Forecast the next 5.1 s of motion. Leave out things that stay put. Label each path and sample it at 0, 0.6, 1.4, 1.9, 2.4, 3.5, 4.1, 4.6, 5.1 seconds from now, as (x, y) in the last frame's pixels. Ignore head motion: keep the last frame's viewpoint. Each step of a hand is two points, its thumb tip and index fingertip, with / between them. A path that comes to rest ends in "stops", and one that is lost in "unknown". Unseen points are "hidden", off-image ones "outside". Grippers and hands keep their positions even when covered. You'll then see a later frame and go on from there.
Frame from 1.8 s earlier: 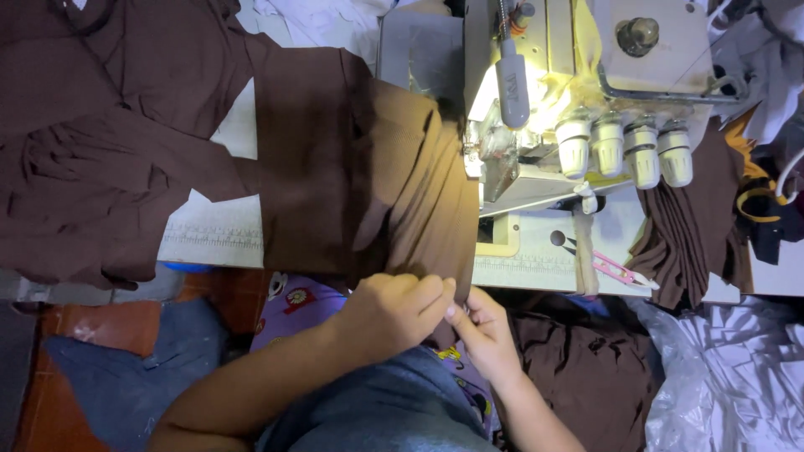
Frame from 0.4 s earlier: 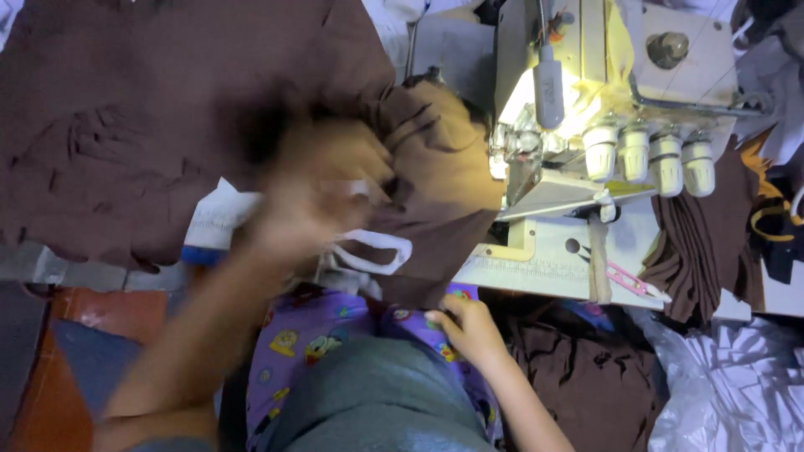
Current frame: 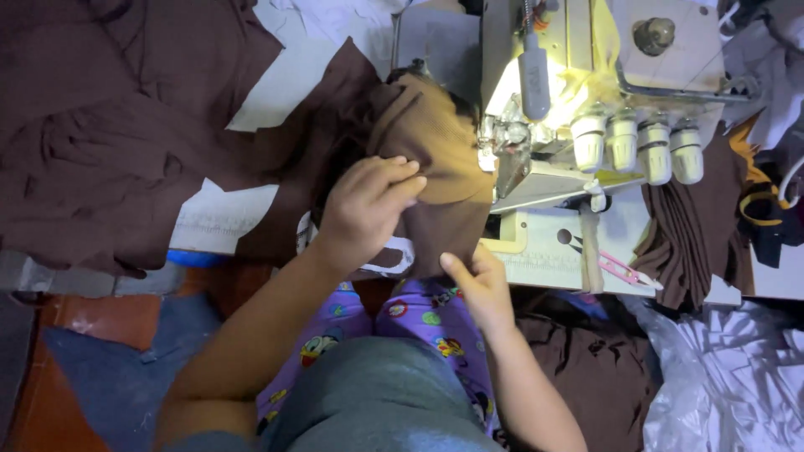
brown shirt with white print: (371, 169) (375, 184) (385, 186) (384, 192) (385, 193) (367, 176) (342, 199) (386, 316) (407, 222)
left hand: (419, 195)/(423, 182) (449, 272)/(445, 284) (446, 292)/(450, 300) (452, 310)/(446, 318) (351, 234)/(349, 220) (418, 131)/(444, 112) (348, 288)/(318, 256) (221, 446)/(263, 388) (432, 40)/(426, 49)
right hand: (444, 252)/(441, 245) (452, 291)/(455, 301) (445, 316)/(449, 320) (457, 322)/(448, 303) (469, 320)/(456, 317) (488, 199)/(498, 184) (432, 272)/(429, 254) (506, 295)/(501, 272) (479, 340)/(484, 342)

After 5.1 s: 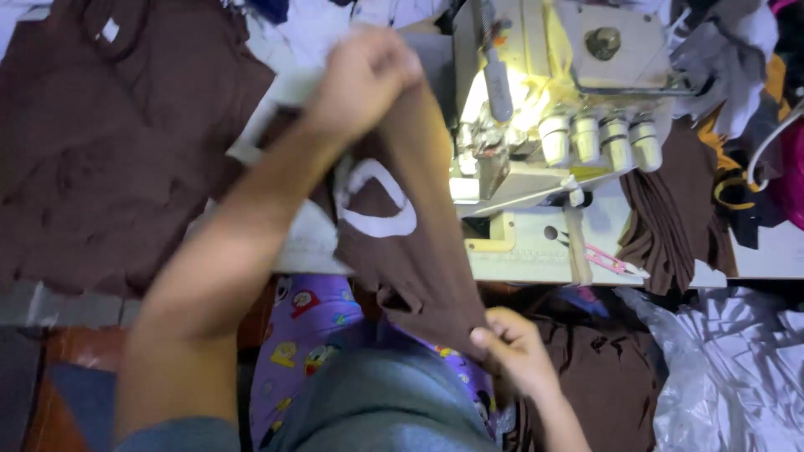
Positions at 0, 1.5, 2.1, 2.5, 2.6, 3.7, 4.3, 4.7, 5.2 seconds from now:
brown shirt with white print: (396, 226) (342, 199) (342, 199) (342, 199) (342, 199) (366, 193) (373, 192) (372, 199) (362, 194)
small brown fabric piece: hidden (547, 303) (427, 264) (402, 227) (402, 227) (432, 245) (439, 245) (438, 230) (434, 222)
left hand: (407, 60)/(402, 68) (548, 266)/(558, 271) (448, 210)/(422, 202) (425, 153)/(422, 126) (428, 149)/(424, 129) (452, 234)/(458, 179) (460, 229)/(466, 179) (458, 246)/(468, 182) (456, 238)/(478, 178)
right hand: (474, 336)/(479, 338) (536, 333)/(531, 319) (446, 272)/(449, 280) (426, 259)/(424, 257) (425, 260)/(424, 258) (465, 282)/(488, 304) (467, 284)/(489, 308) (462, 269)/(480, 292) (467, 272)/(463, 270)

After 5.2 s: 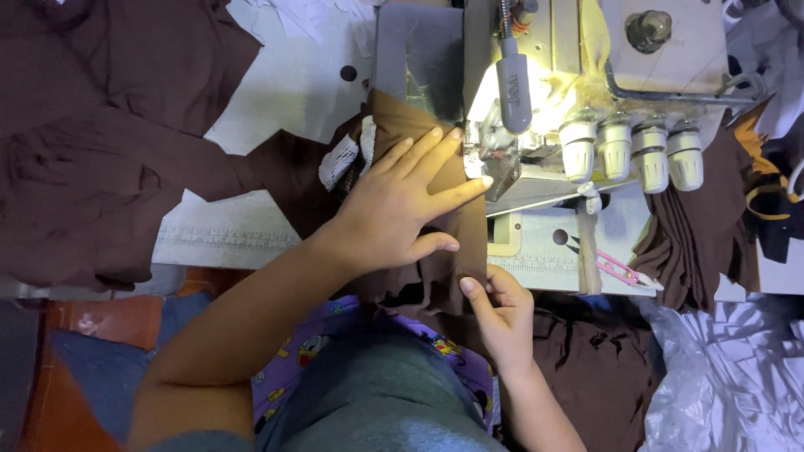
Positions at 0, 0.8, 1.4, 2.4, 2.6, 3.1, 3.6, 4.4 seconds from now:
brown shirt with white print: (352, 195) (360, 172) (365, 170) (369, 180) (368, 177) (328, 174) (330, 151) (349, 167)
small brown fabric piece: (433, 226) (405, 246) (420, 252) (433, 196) (433, 206) (403, 217) (414, 188) (423, 180)
left hand: (457, 246)/(485, 181) (316, 140)/(314, 144) (395, 226)/(407, 230) (460, 240)/(466, 233) (387, 231)/(372, 182) (58, 42)/(121, 78) (408, 201)/(408, 181) (424, 249)/(426, 279)
right hand: (467, 281)/(463, 277) (413, 306)/(410, 301) (430, 318)/(423, 321) (463, 262)/(465, 280) (454, 294)/(453, 305) (401, 334)/(398, 328) (435, 270)/(443, 251) (435, 291)/(444, 306)

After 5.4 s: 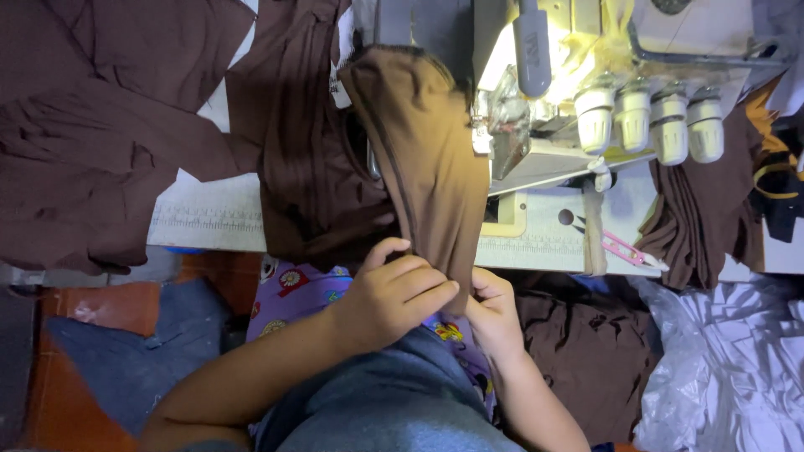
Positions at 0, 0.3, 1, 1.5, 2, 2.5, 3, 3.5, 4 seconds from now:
brown shirt with white print: (364, 157) (363, 163) (366, 157) (366, 144) (349, 129) (310, 163) (315, 229) (444, 340) outside
small brown fabric piece: (430, 169) (431, 168) (431, 163) (430, 148) (420, 96) hidden hidden hidden hidden
left hand: (442, 289)/(456, 285) (445, 289)/(453, 290) (439, 289)/(440, 287) (388, 202)/(352, 139) (435, 179)/(463, 170) (447, 231)/(448, 223) (314, 276)/(315, 273) (414, 386)/(465, 359) (706, 319)/(726, 321)
right hand: (443, 280)/(445, 291) (442, 302)/(441, 310) (464, 303)/(452, 289) (475, 262)/(459, 254) (482, 192)/(477, 179) (446, 229)/(455, 196) (376, 338)/(362, 326) (453, 381)/(449, 336) outside

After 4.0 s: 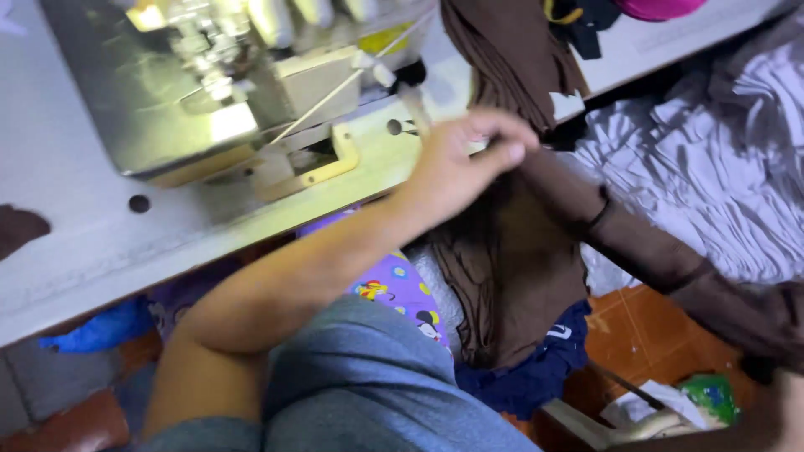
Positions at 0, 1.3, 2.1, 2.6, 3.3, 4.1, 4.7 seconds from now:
plain brown shirt: hidden outside (204, 256) (140, 298) (220, 178) (194, 187) (194, 187)
small brown fabric piece: hidden hidden hidden hidden hidden (511, 20) (499, 7)
left hand: (515, 153)/(529, 147) outside (209, 216)/(189, 168) outside outside (1, 65)/(14, 65) (331, 216)/(346, 218)
right hand: (761, 338)/(772, 332) (257, 313)/(240, 298) (255, 137)/(263, 159) (379, 319)/(370, 287) (371, 226)/(381, 232) (545, 25)/(543, 30) (516, 32)/(526, 31)

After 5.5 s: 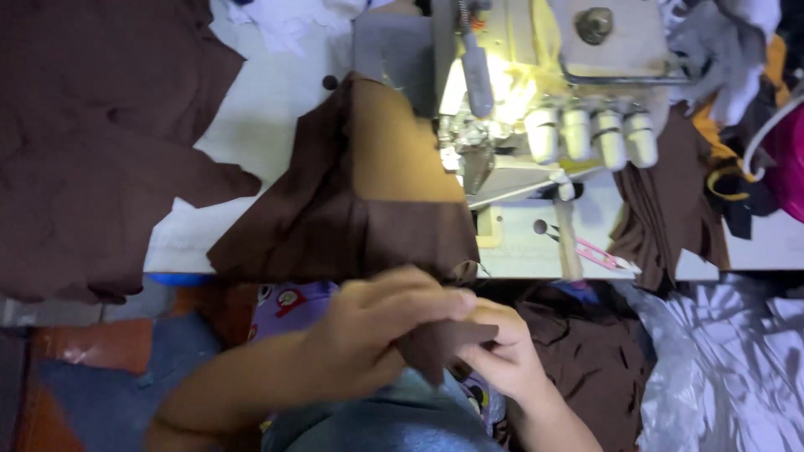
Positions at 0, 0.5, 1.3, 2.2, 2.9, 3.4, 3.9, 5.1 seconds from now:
plain brown shirt: (364, 207) (364, 207) (334, 224) (342, 216) (347, 217) (345, 216) (379, 228) (349, 170)
small brown fabric piece: (442, 342) (391, 214) (393, 223) (413, 211) (421, 213) (416, 203) (421, 212) (415, 214)
left hand: (416, 315)/(465, 296) (395, 152)/(392, 110) (413, 201)/(409, 167) (446, 239)/(450, 179) (441, 235)/(452, 175) (434, 232)/(460, 175) (298, 236)/(342, 225) (418, 293)/(421, 294)
right hand: (456, 342)/(453, 327) (422, 256)/(417, 255) (422, 255)/(438, 252) (445, 274)/(466, 294) (450, 259)/(471, 281) (448, 259)/(461, 279) (451, 285)/(461, 294) (430, 310)/(427, 309)

